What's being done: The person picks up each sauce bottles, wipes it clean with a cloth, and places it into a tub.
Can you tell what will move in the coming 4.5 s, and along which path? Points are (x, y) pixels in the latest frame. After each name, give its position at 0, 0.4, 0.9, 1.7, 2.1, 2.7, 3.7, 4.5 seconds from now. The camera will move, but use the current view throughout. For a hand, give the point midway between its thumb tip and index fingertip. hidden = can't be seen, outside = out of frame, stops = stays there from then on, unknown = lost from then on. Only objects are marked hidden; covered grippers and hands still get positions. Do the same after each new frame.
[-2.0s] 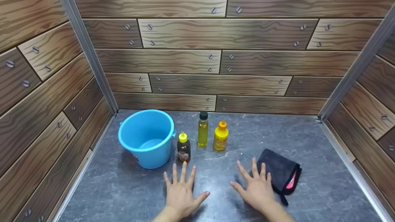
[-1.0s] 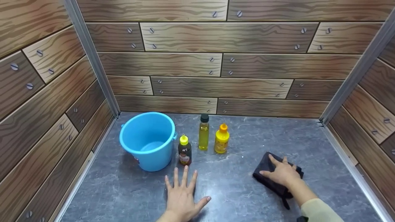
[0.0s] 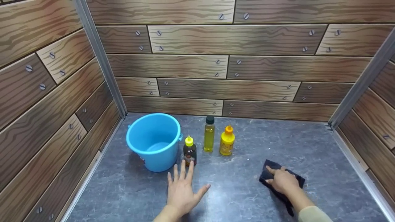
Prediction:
dark sauce bottle with yellow cap: (189, 153) (189, 153) (189, 153) (193, 150) (202, 158) (210, 167) stops
black cloth with pink inside: (281, 179) (279, 182) (276, 183) (276, 184) (276, 184) (272, 186) (226, 171) (217, 171)
left hand: (207, 173) (203, 157) (199, 146) (202, 143) (210, 148) (219, 153) (220, 157) (220, 157)
right hand: (270, 175) (270, 179) (267, 183) (268, 184) (268, 184) (265, 186) (230, 178) (218, 175)

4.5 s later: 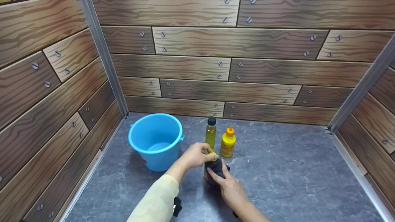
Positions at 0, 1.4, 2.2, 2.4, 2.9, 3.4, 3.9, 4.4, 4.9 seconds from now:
black cloth with pink inside: (218, 171) (222, 181) (226, 184) (226, 185) (231, 186) (228, 179) (227, 170) (230, 171) (224, 171)
right hand: (218, 176) (217, 186) (218, 190) (219, 190) (224, 192) (230, 187) (231, 179) (233, 180) (228, 180)

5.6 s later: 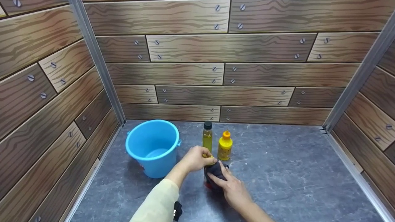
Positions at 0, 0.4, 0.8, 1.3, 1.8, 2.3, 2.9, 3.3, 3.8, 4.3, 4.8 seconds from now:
black cloth with pink inside: (218, 173) (217, 174) (216, 174) (216, 176) (225, 184) (227, 184) (229, 185) (230, 185) (233, 186) (239, 183) (234, 182)
right hand: (220, 181) (219, 181) (220, 183) (219, 185) (220, 192) (220, 194) (222, 194) (223, 194) (227, 193) (237, 188) (236, 189)

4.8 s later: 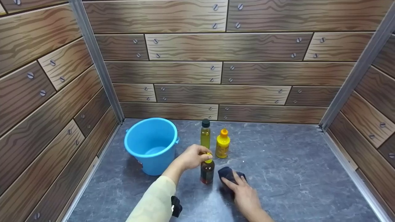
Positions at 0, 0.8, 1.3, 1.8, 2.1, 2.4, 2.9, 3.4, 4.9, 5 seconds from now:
black cloth with pink inside: (231, 179) (228, 177) (224, 176) (219, 171) (217, 168) (215, 168) (213, 168) (212, 169) (214, 173) (216, 175)
right hand: (234, 186) (231, 185) (228, 186) (225, 181) (223, 178) (220, 177) (217, 176) (216, 177) (216, 183) (217, 184)

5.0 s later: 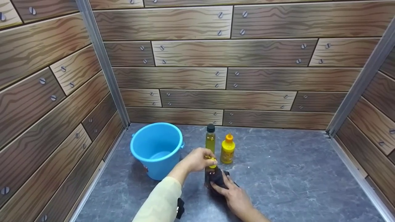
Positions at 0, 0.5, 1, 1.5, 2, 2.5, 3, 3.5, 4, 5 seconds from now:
black cloth with pink inside: (221, 181) (227, 184) (228, 184) (231, 186) (237, 182) (238, 178) (237, 178) (235, 178) (231, 178) (218, 175)
right hand: (222, 190) (221, 192) (223, 195) (223, 196) (237, 188) (241, 184) (241, 184) (240, 184) (234, 185) (222, 183)

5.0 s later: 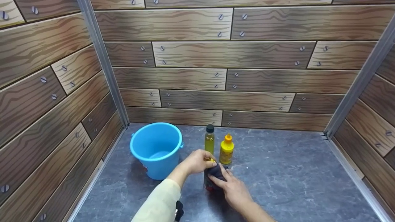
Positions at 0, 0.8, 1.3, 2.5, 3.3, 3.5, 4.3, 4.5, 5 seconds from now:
black cloth with pink inside: (217, 175) (217, 176) (216, 177) (227, 186) (233, 189) (234, 189) (238, 191) (238, 191) (227, 182)
right hand: (221, 183) (220, 185) (220, 186) (220, 197) (228, 200) (230, 200) (233, 200) (234, 200) (231, 192)

